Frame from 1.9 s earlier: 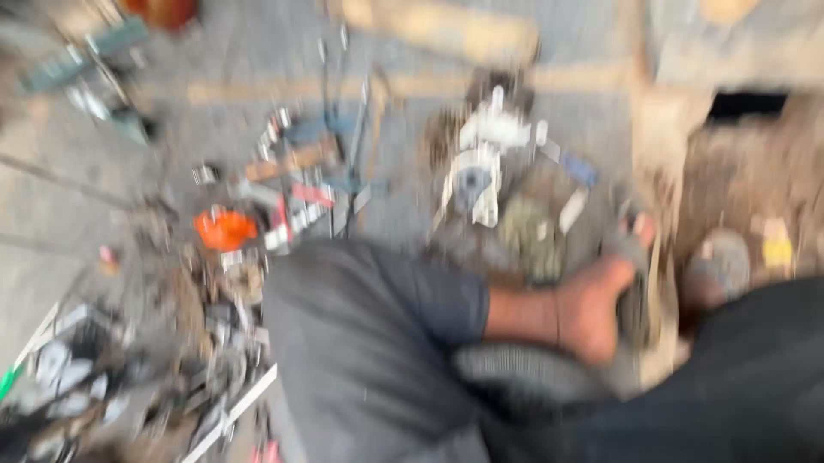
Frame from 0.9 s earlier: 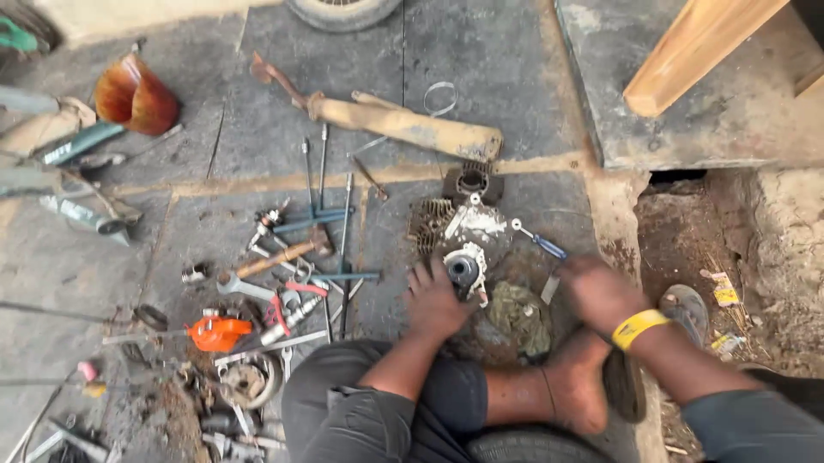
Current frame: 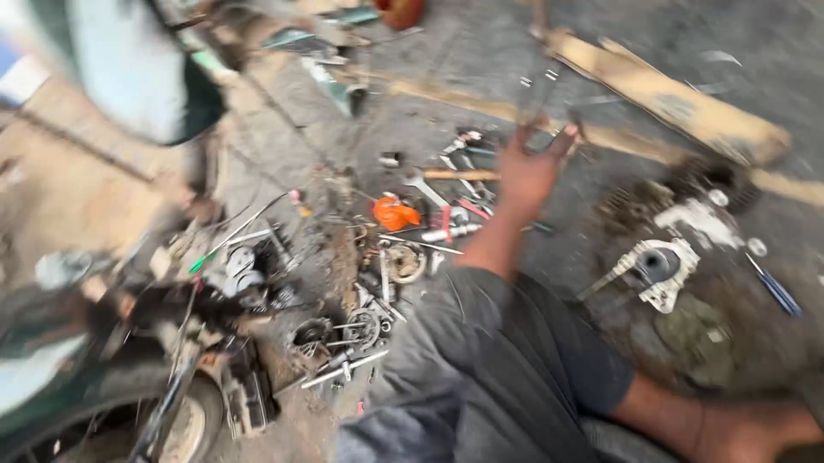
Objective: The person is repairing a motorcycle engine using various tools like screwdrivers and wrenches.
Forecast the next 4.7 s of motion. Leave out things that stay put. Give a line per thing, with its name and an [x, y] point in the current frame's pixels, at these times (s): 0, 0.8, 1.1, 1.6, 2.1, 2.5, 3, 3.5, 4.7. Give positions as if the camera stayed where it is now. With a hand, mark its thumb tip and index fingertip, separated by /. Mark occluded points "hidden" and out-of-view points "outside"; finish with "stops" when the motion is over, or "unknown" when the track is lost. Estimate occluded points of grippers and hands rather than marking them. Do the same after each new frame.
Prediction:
silver engine crankcase half: [682, 247] [682, 247] [617, 239] [618, 259] [650, 227] [626, 251] [627, 269] [639, 263] [645, 264]
flat metal scraper blade: hidden [565, 342] [577, 353] [728, 347] outside [736, 289] [730, 290] [706, 292] [683, 271]
left hand: [551, 133]/[518, 113] [521, 170]/[527, 181] [565, 260]/[569, 240] [542, 311]/[526, 279] [658, 283]/[613, 203] [604, 302]/[580, 225] [599, 309]/[588, 241] [627, 311]/[593, 240] [615, 296]/[603, 242]
right hand: [660, 306]/[658, 289] [540, 343]/[541, 333] [550, 348]/[551, 333] outside outside [726, 319]/[740, 286] [714, 319]/[723, 289] [690, 320]/[687, 295] [687, 310]/[688, 286]

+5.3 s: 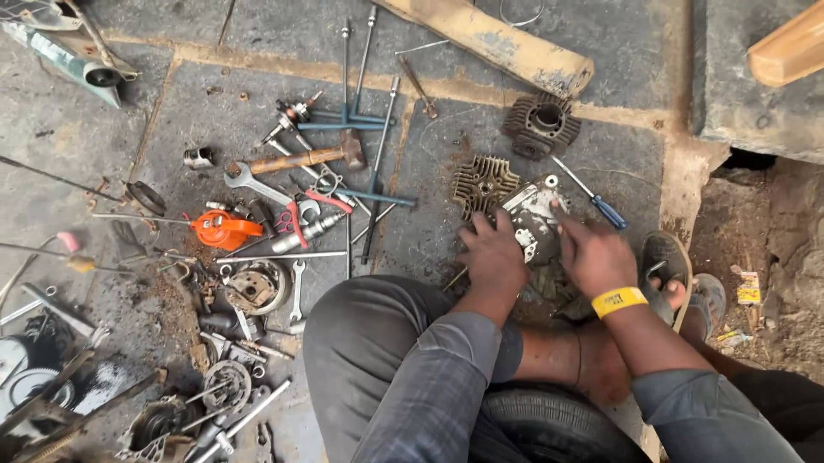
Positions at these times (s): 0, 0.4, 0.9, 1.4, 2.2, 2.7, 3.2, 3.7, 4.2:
flat metal scraper blade: [561, 213] [547, 196] [566, 212] [579, 249] [567, 253] [558, 225] [544, 217] [532, 206] [544, 202]
right hand: [564, 236]/[557, 211] [550, 222]/[550, 206] [564, 234]/[560, 216] [582, 269]/[576, 241] [577, 278]/[578, 265] [572, 253]/[565, 235] [568, 241]/[553, 218] [560, 227]/[548, 215] [568, 222]/[552, 206]

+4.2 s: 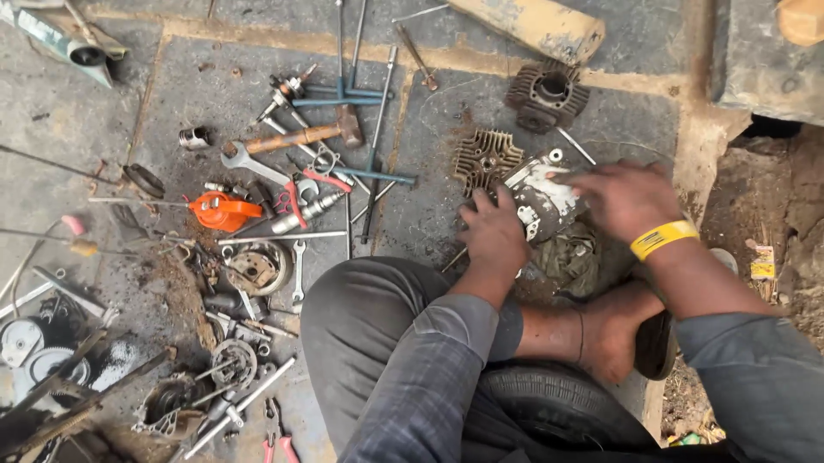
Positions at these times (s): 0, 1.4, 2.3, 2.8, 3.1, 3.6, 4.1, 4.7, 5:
silver engine crankcase half: [538, 195] [542, 191] [542, 190] [543, 189] [541, 193] [537, 198] [535, 187] [530, 216] [531, 215]
flat metal scraper blade: [552, 177] [569, 160] [563, 147] [560, 153] [557, 155] [530, 167] [666, 149] [616, 213] [599, 182]
left hand: [534, 251]/[496, 182] [530, 247]/[496, 179] [539, 250]/[492, 177] [538, 251]/[494, 177] [537, 251]/[492, 172] [539, 251]/[495, 171] [534, 250]/[491, 170] [508, 254]/[495, 185] [497, 259]/[492, 185]
right hand: [577, 199]/[561, 182] [593, 183]/[580, 169] [587, 153]/[594, 149] [581, 162]/[585, 154] [573, 163]/[579, 158] [556, 170]/[566, 168] [681, 185]/[685, 176] [630, 232]/[641, 219] [594, 208]/[598, 202]

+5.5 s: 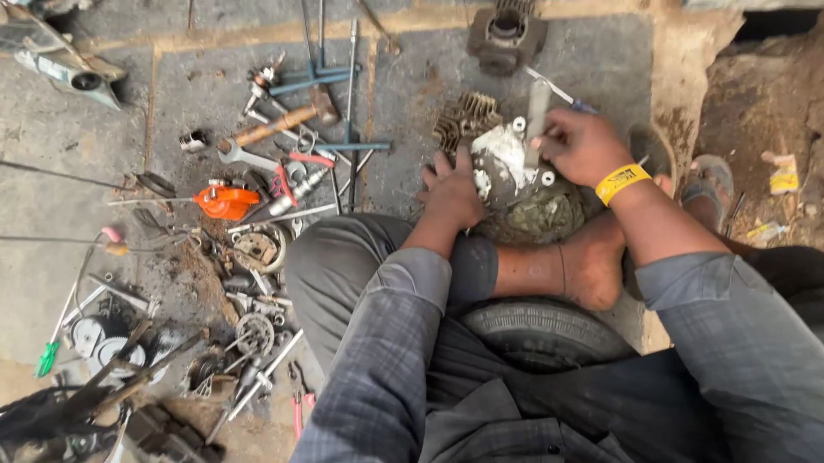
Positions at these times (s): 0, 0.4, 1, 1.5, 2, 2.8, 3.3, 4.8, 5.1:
flat metal scraper blade: [537, 118] [557, 118] [550, 154] [565, 179] [562, 169] [573, 167] [561, 195] stops
left hand: [476, 209]/[460, 138] [478, 208]/[459, 135] [479, 209]/[457, 137] [481, 209]/[458, 138] [479, 209]/[458, 139] [479, 210]/[458, 139] [485, 211]/[455, 140] [497, 209]/[455, 136] [496, 207]/[455, 134]
right hand: [538, 132]/[547, 123] [538, 146]/[549, 140] [543, 167]/[556, 170] [551, 174]/[556, 178] [543, 175]/[552, 179] [553, 167]/[557, 165] [531, 191]/[541, 196] [537, 192]/[545, 197] [537, 193]/[547, 195]

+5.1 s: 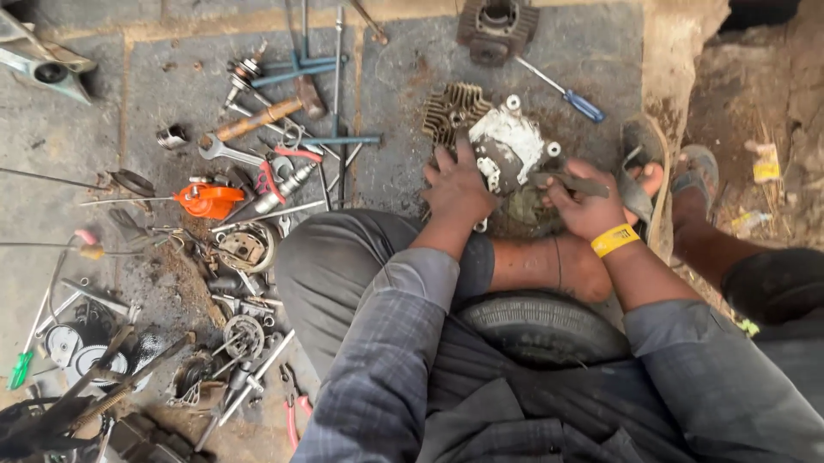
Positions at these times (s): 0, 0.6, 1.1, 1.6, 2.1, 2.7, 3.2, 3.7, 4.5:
flat metal scraper blade: [573, 184] [588, 177] [587, 182] [581, 186] [574, 186] [577, 174] [585, 173] [570, 174] [559, 176]
left hand: [502, 199]/[459, 124] [504, 201]/[461, 127] [505, 204]/[464, 128] [508, 203]/[464, 130] [538, 198]/[465, 130] [505, 173]/[461, 128] stops
right hand: [545, 183]/[555, 186] [566, 175]/[570, 179] [549, 190]/[556, 191] [550, 191]/[559, 189] [544, 184]/[551, 191] [542, 184]/[551, 180] [553, 176]/[565, 172] [542, 181]/[550, 181] [541, 178]/[549, 174]

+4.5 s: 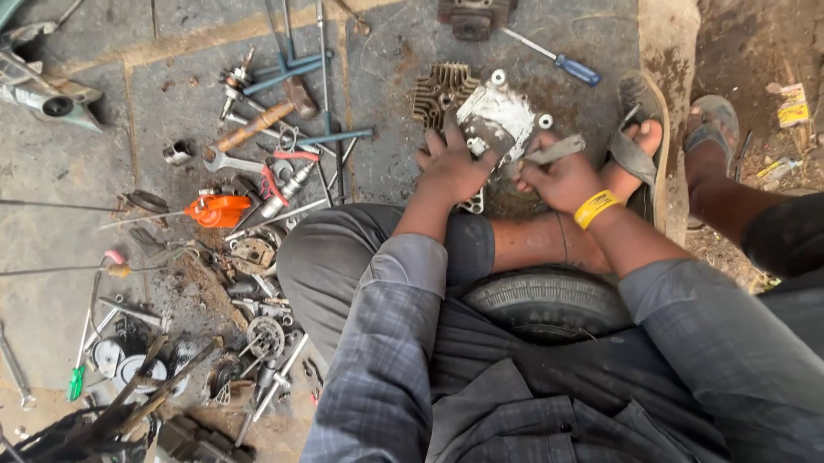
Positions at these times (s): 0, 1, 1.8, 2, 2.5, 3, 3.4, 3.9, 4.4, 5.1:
flat metal scraper blade: [550, 154] [565, 149] [559, 160] [567, 162] [552, 164] [551, 167] [562, 158] [573, 135] [565, 155] [580, 131]
left hand: [498, 156]/[448, 112] [497, 159]/[445, 114] [495, 160]/[444, 116] [495, 160]/[445, 116] [496, 159]/[446, 115] [495, 160]/[445, 116] [490, 179]/[447, 114] [491, 195]/[447, 114] [498, 200]/[448, 110] [500, 199]/[448, 111]
right hand: [532, 158]/[539, 154] [533, 161]/[540, 156] [533, 167]/[540, 164] [533, 166]/[541, 164] [523, 174]/[533, 173] [525, 168]/[533, 169] [536, 157]/[540, 157] [534, 151]/[536, 151] [533, 155]/[537, 155] [535, 145]/[533, 146]

